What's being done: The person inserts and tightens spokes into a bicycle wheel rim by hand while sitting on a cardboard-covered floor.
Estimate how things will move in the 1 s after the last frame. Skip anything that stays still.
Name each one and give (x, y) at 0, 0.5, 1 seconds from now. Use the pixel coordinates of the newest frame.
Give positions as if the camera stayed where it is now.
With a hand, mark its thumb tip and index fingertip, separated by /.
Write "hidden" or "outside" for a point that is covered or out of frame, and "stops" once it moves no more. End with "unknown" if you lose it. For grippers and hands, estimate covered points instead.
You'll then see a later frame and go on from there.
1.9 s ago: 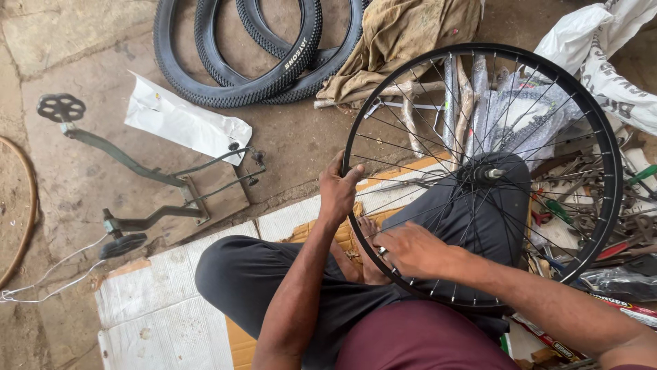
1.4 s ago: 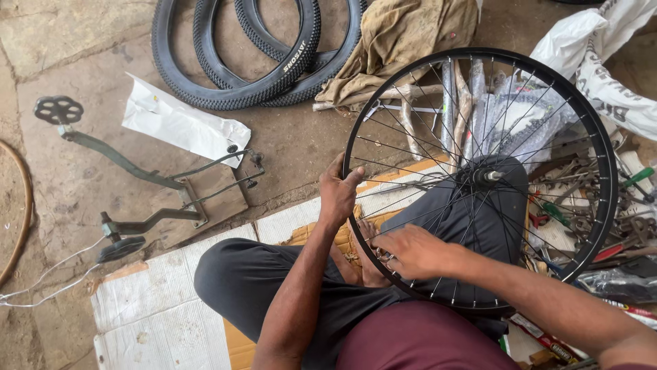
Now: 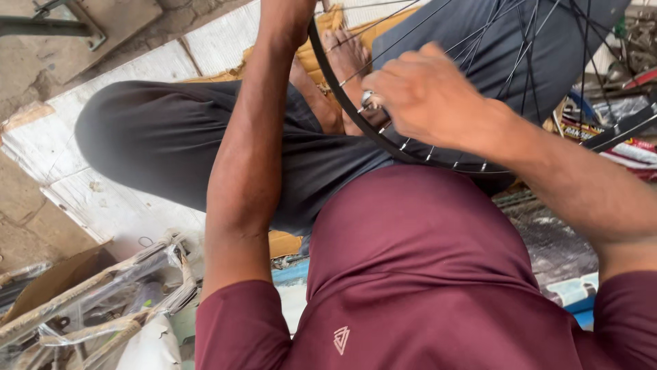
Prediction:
black spoked bicycle wheel: hidden (507, 50) (515, 31)
right hand: (383, 97)/(376, 91) (374, 118)/(364, 98) (370, 125)/(368, 111)

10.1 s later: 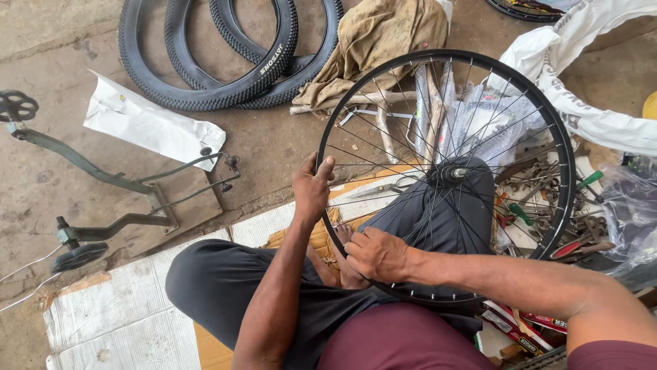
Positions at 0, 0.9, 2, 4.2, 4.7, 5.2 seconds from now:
black spoked bicycle wheel: (447, 175) (449, 179) (448, 178) hidden hidden (446, 194)
small round metal spoke wrench: hidden hidden (369, 254) (378, 241) (377, 248) (368, 255)
right hand: (359, 264)/(364, 261) (367, 266)/(366, 261) (376, 256)/(369, 251) (382, 245)/(385, 239) (382, 252)/(385, 243) (374, 252)/(375, 250)

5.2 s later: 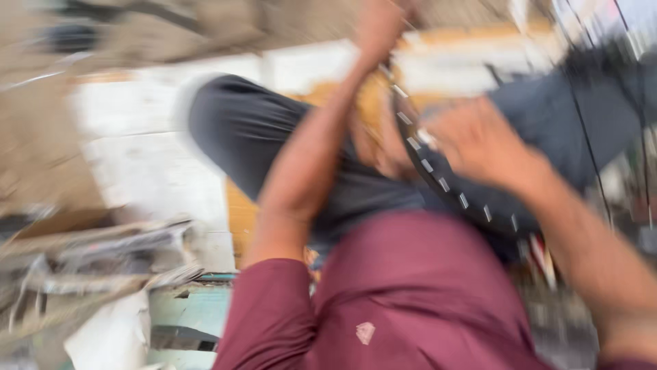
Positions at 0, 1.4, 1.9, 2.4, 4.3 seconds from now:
black spoked bicycle wheel: (565, 87) (575, 65) hidden hidden (575, 62)
small round metal spoke wrench: (427, 138) (424, 120) (421, 143) (417, 142) (427, 122)
left hand: (419, 23)/outside outside unknown
right hand: (437, 136)/(439, 133) (445, 126)/(435, 125) (425, 143)/(419, 130) (428, 146)/(429, 138) (428, 136)/(421, 106)

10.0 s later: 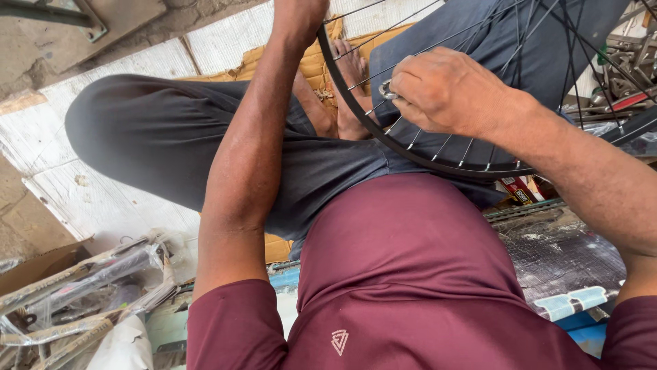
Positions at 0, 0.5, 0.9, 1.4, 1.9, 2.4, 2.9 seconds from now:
small round metal spoke wrench: (389, 90) (391, 121) (388, 126) (393, 113) (421, 68) (417, 70) (411, 78)
right hand: (392, 106)/(393, 92) (405, 119)/(400, 114) (399, 126)/(402, 120) (405, 123)/(393, 105) (432, 80)/(419, 49) (431, 73)/(406, 49) (421, 94)/(400, 59)

